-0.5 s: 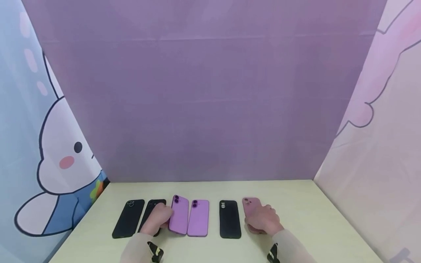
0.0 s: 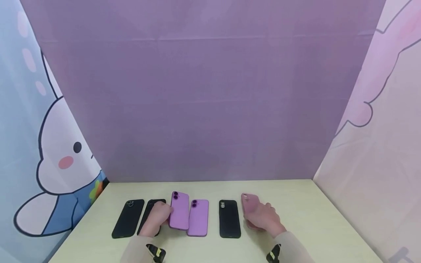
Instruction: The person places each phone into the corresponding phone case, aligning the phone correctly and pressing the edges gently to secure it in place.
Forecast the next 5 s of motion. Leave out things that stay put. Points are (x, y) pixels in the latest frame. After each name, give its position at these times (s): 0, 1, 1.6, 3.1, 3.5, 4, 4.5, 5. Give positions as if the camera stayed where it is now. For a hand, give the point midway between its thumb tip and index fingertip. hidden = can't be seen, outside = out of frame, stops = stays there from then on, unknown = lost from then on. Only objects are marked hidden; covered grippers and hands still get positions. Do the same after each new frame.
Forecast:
purple phone: (180, 211) (196, 211) (204, 208) (209, 208) stops
pink phone case: (253, 210) (241, 209) (231, 206) (222, 207) (222, 206) (223, 206) (222, 206) (220, 207)
left hand: (168, 210) (187, 213) (194, 210) (203, 209) (203, 209) (204, 208) (205, 209) (207, 210)
right hand: (250, 216) (236, 211) (227, 206) (218, 207) (220, 210) (224, 209) (222, 208) (220, 209)

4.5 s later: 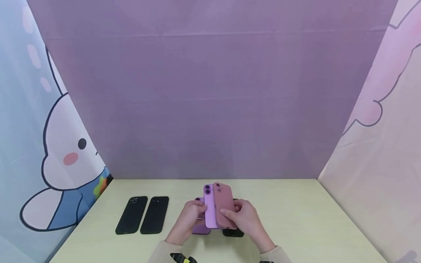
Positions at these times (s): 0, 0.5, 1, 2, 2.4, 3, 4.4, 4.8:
pink phone case: (225, 205) (223, 206) (219, 206) (220, 206) (219, 206) (214, 201) (212, 213) (213, 209)
left hand: (207, 208) (209, 209) (210, 209) (211, 204) (211, 205) (207, 201) (195, 195) (194, 195)
right hand: (225, 207) (223, 208) (222, 207) (224, 213) (223, 212) (221, 219) (225, 227) (228, 217)

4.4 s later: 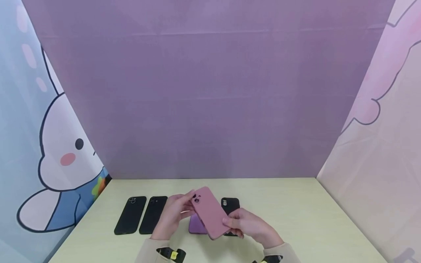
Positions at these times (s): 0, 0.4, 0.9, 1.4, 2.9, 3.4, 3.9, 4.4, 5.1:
pink phone case: (210, 213) (212, 209) (211, 201) (212, 202) (210, 204) (210, 203) (211, 203) (213, 201) (216, 198)
right hand: (224, 227) (226, 216) (226, 211) (226, 213) (229, 213) (228, 212) (228, 213) (229, 209) (232, 205)

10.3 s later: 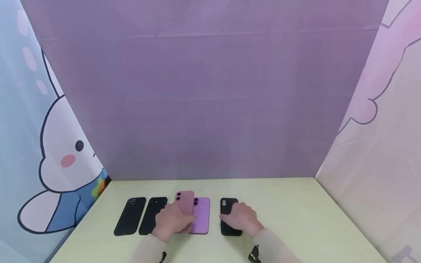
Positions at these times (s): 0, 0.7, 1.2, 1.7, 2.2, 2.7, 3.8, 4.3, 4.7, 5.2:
left hand: (184, 219) (180, 219) (179, 218) (180, 217) (186, 210) (201, 215) (203, 216) (199, 215) (193, 213) (198, 213)

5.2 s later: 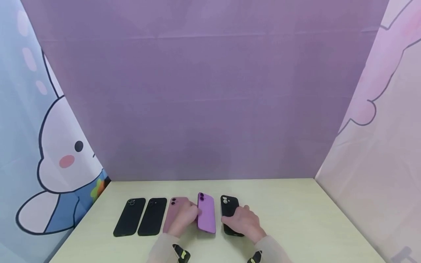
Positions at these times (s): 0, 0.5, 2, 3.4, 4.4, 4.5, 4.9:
purple phone: (207, 213) (209, 210) (211, 202) (208, 205) (209, 207) hidden hidden
black phone case: (232, 216) (229, 209) (224, 202) (220, 205) stops
left hand: (198, 214) (201, 209) (206, 203) (209, 205) (212, 203) stops
right hand: (230, 220) (225, 216) (225, 204) (224, 205) (223, 206) stops

